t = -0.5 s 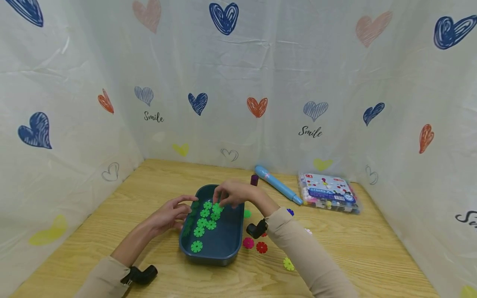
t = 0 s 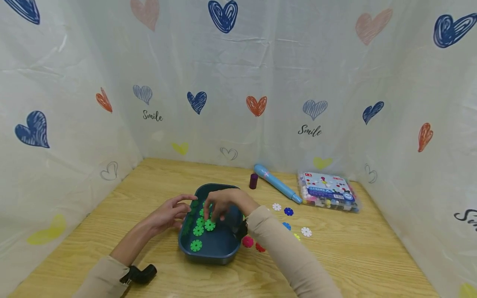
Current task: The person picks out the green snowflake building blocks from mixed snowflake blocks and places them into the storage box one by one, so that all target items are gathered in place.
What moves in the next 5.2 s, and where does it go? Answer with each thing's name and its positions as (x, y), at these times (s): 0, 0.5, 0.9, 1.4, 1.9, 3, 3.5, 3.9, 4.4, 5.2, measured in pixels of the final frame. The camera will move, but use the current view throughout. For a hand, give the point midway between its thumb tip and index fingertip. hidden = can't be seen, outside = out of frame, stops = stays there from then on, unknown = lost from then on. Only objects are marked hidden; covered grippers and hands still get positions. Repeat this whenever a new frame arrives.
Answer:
green snowflake block: (246, 213) (246, 213) (246, 213) (246, 213) (246, 213) (246, 213) (247, 214) (251, 212) (256, 211) (250, 199)
right hand: (206, 223) (205, 229) (210, 217) (238, 204) (252, 214) (245, 213) (246, 215) (249, 214) (256, 211) (246, 198)

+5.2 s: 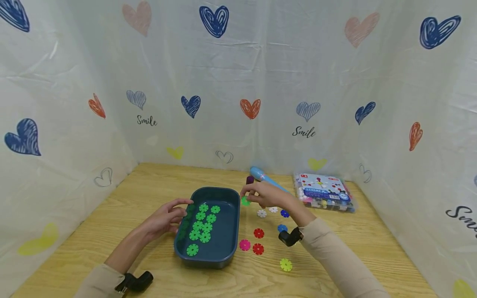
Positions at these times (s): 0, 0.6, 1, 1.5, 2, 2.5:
green snowflake block: (245, 201) (225, 207) (212, 218) (206, 241) (206, 246) (205, 247)
right hand: (241, 201) (220, 207) (208, 217) (201, 238) (201, 244) (201, 237)

